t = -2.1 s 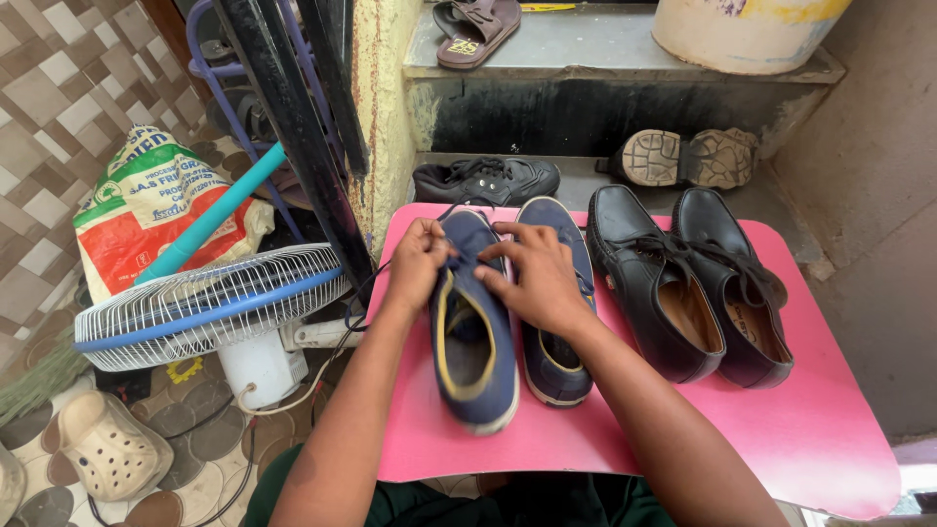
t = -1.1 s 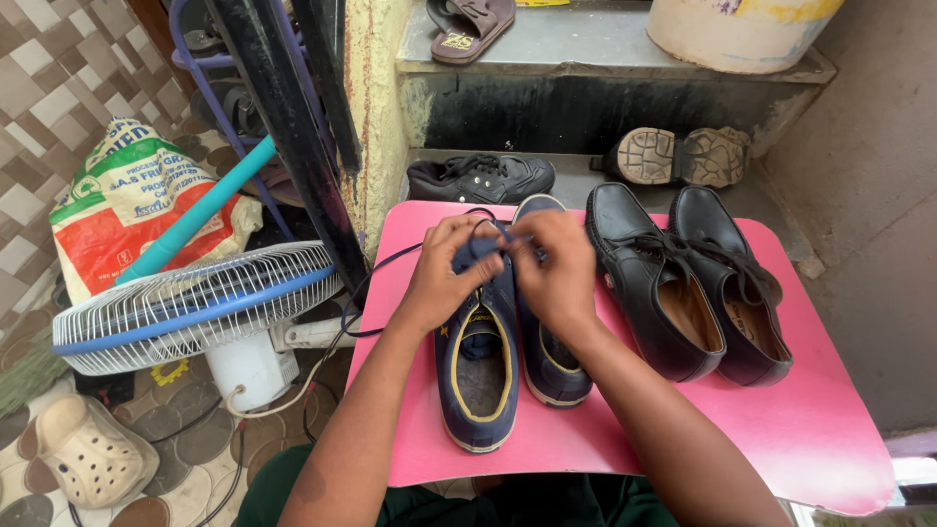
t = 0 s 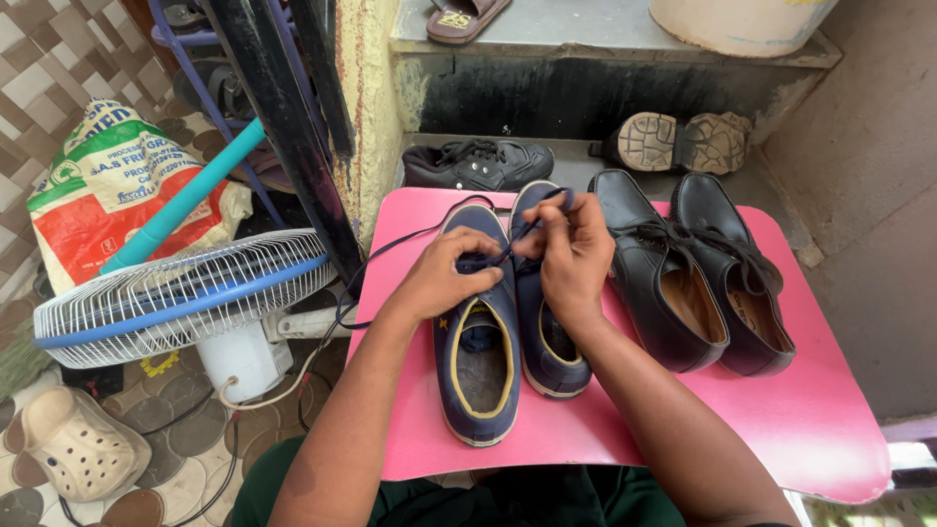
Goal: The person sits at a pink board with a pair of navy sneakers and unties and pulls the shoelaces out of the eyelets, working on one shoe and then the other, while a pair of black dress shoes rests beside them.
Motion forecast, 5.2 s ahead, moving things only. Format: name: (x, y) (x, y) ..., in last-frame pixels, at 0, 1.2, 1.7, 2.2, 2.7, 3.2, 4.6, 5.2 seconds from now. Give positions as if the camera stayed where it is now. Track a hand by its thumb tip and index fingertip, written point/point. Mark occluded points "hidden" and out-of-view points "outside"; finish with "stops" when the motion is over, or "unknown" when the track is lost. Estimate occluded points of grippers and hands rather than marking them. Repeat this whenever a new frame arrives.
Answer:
navy sneaker with yellow trim: (477, 325) (477, 321) (474, 308) (472, 300) (473, 306) (467, 291) (471, 309) (470, 310)
navy shoelace: (498, 256) (487, 257) (472, 256) (465, 250) (471, 252) (447, 212) (482, 233) (481, 237)
left hand: (502, 272)/(498, 249) (498, 255)/(481, 204) (432, 238)/(433, 213) (465, 261)/(463, 239) (458, 240)/(458, 241) (433, 215)/(435, 171) (458, 247)/(458, 227) (457, 249)/(461, 245)
right hand: (547, 207)/(547, 208) (520, 227)/(526, 231) (534, 242)/(518, 224) (521, 243)/(530, 246) (491, 272)/(490, 261) (511, 260)/(507, 254) (515, 212)/(511, 206) (536, 207)/(525, 207)

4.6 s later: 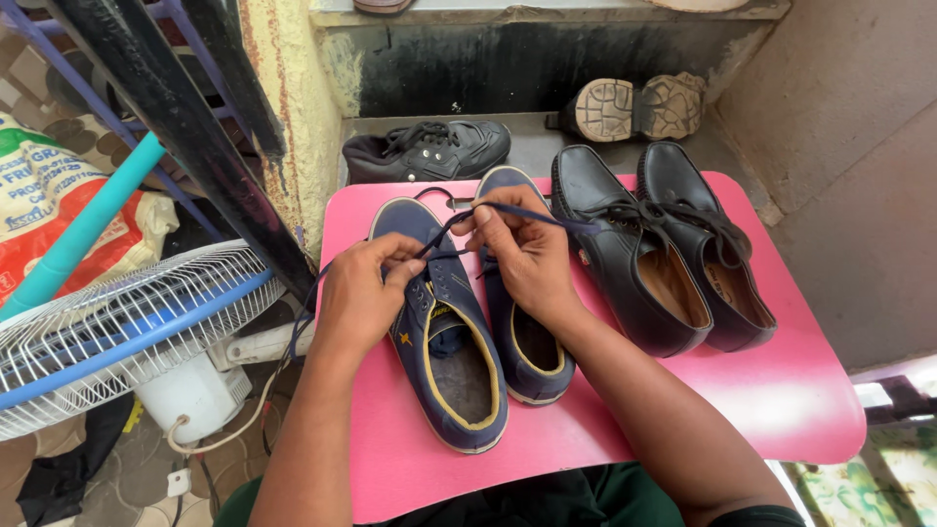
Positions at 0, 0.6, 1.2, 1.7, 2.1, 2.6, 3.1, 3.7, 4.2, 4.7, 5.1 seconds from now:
navy shoelace: (444, 239) (442, 244) (430, 246) (432, 250) (420, 255) (421, 257) (438, 248) (427, 247) (367, 264) (374, 255) (412, 256)
left hand: (418, 256)/(416, 233) (417, 258)/(421, 253) (381, 224)/(385, 229) (416, 246)/(403, 240) (369, 219)/(365, 223) (368, 209)/(353, 210) (436, 254)/(423, 248) (423, 260)/(411, 248) (303, 203)/(261, 184) (307, 212)/(309, 210) (418, 252)/(404, 248)
right hand: (478, 213)/(472, 207) (501, 205)/(489, 205) (540, 176)/(515, 173) (513, 185)/(516, 173) (503, 198)/(541, 158) (480, 220)/(493, 166) (499, 205)/(478, 212) (474, 227)/(497, 226) (450, 283)/(418, 270) stops

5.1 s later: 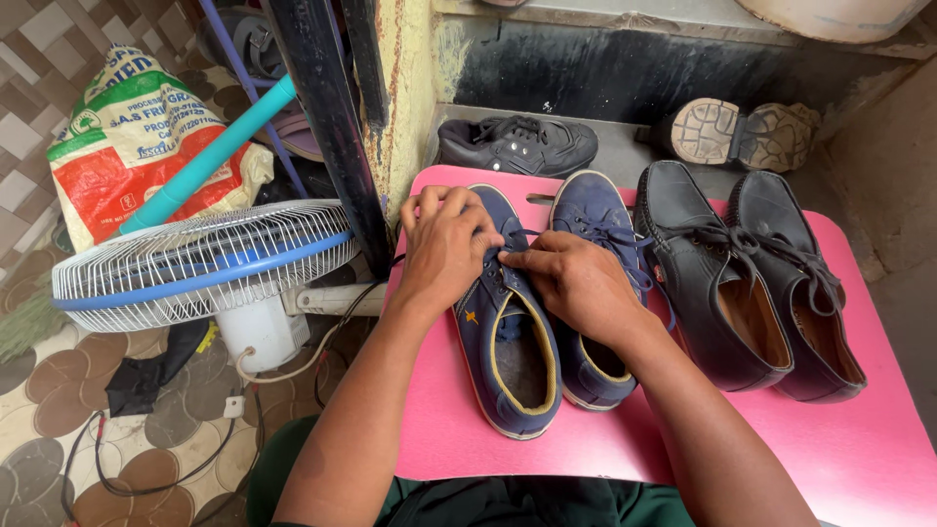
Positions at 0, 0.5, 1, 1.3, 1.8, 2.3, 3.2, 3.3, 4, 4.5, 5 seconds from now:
navy sneaker with yellow trim: (502, 310) (479, 304) (502, 308) (498, 305) (500, 304) (497, 303) (506, 323) stops
navy shoelace: (495, 242) (457, 228) (495, 208) (467, 230) (490, 238) (496, 232) (516, 219) (522, 217) (538, 229) (582, 205) (544, 228)
left hand: (502, 238)/(488, 233) (441, 185)/(431, 190) (512, 201)/(501, 203) (447, 162)/(453, 172) (469, 233)/(485, 233) (484, 243)/(473, 231) (554, 260)/(522, 178) (552, 256)/(541, 197) (541, 233)/(545, 216) (546, 235)/(548, 234) (536, 236)/(542, 228)
right hand: (533, 274)/(505, 255) (511, 276)/(497, 256) (511, 313)/(519, 269) (512, 316)/(522, 274) (514, 311)/(522, 280) (516, 261)/(506, 219) (526, 205)/(515, 203) (549, 186)/(536, 184) (548, 245)/(539, 208) (693, 165)/(666, 164) (565, 240)/(563, 194)

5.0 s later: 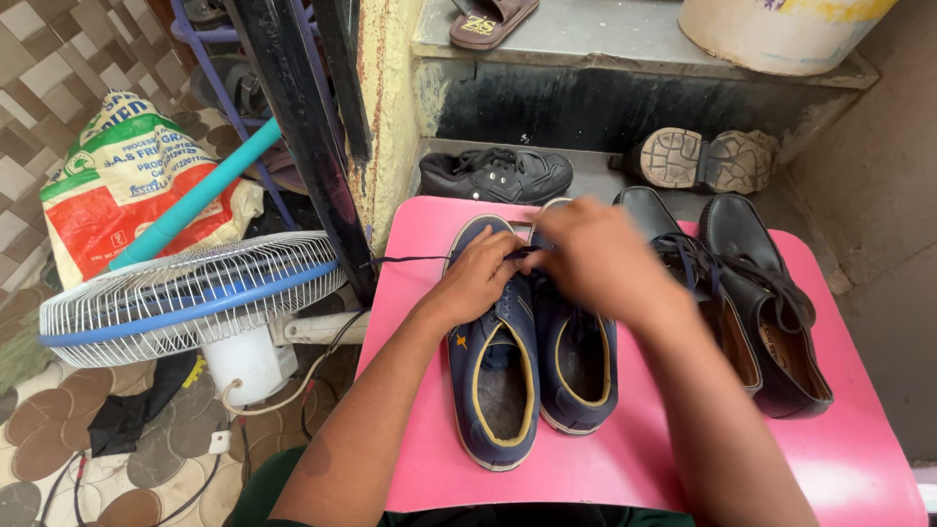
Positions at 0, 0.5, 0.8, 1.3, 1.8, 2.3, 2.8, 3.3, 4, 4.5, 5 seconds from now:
navy shoelace: (523, 252) (528, 228) (581, 210) (499, 240) (528, 215) (549, 253) (571, 211) (505, 259) (434, 282) stops
navy shoelace: (569, 261) (569, 261) (569, 261) (569, 261) (569, 261) (569, 261) (569, 261) (578, 272) (587, 282) (596, 266) (602, 268)
left hand: (517, 260)/(523, 253) (524, 256)/(525, 255) (526, 256)/(531, 245) (491, 244)/(509, 232) (509, 243)/(507, 249) (580, 319)/(524, 196) (477, 244)/(486, 251) (493, 242)/(506, 234) (562, 289)/(564, 265) (560, 250)/(553, 253) (581, 299)/(586, 265)
right hand: (543, 262)/(539, 220) (572, 215)/(559, 220) (668, 160)/(661, 173) (508, 252)/(489, 210) (574, 195)/(564, 199) (557, 269)/(567, 251) (659, 166)/(665, 156) (499, 288)/(492, 258) (590, 269)/(587, 259) (600, 264)/(591, 258) (644, 246)/(593, 256)

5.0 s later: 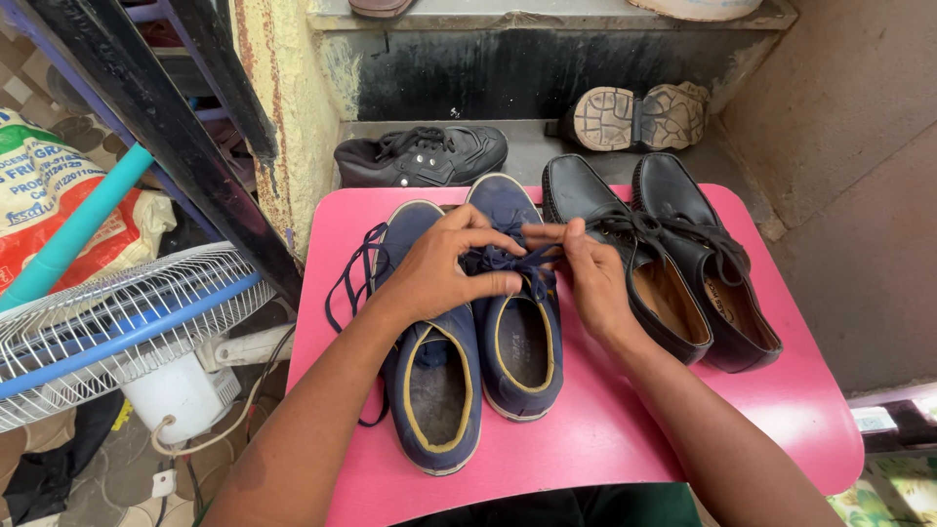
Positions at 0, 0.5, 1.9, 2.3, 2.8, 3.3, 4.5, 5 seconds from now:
left hand: (515, 288)/(517, 249) (507, 278)/(506, 260) (521, 291)/(520, 243) (518, 293)/(519, 248) (515, 295)/(517, 247) (500, 321)/(500, 245) (505, 256)/(503, 241) (492, 232)/(491, 229)
right hand: (575, 221)/(527, 237) (525, 266)/(534, 261) (563, 217)/(577, 220) (766, 175)/(769, 185) (557, 272)/(542, 247) (539, 256)/(543, 249) (547, 269)/(530, 236) (567, 246)/(560, 237)

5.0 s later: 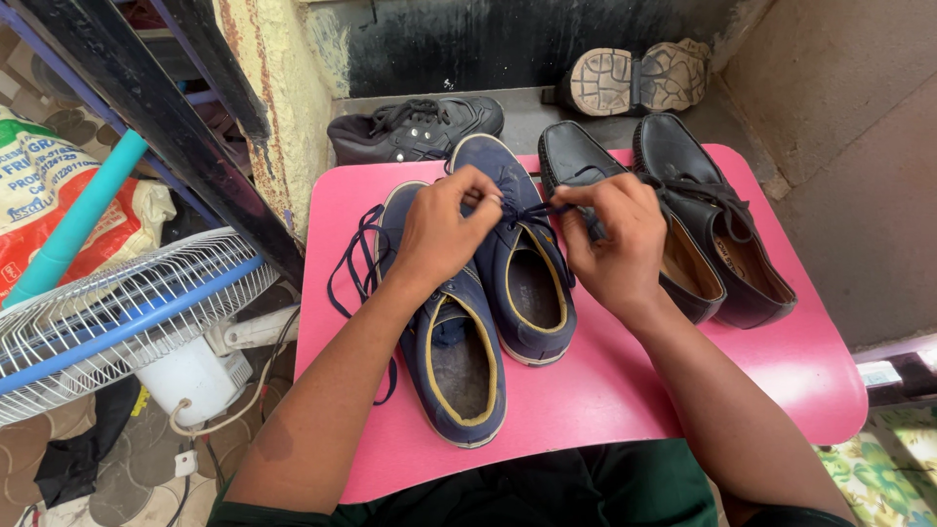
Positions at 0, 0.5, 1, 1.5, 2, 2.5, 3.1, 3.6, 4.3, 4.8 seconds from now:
navy sneaker with yellow trim: (518, 252) (518, 252) (518, 252) (520, 254) (553, 244) (541, 254) (530, 269) stops
navy shoelace: (524, 215) (519, 218) (522, 214) (517, 214) (536, 194) (533, 222) (528, 238) (525, 239) (522, 236) (512, 222)
left hand: (491, 200)/(490, 197) (493, 187)/(494, 188) (500, 228)/(503, 194) (502, 221)/(492, 218) (413, 169)/(406, 164) (530, 244)/(522, 221) (524, 243)/(513, 234) (519, 249)/(516, 240) (528, 263)/(511, 247) (498, 241)/(494, 210)
right hand: (568, 210)/(560, 200) (573, 226)/(556, 218) (592, 208)/(574, 170) (545, 253)/(550, 233) (647, 167)/(661, 167) (550, 240)/(567, 231) (535, 255)/(540, 236) (530, 252)/(535, 240) (536, 242)/(533, 233) (561, 239)/(553, 244)

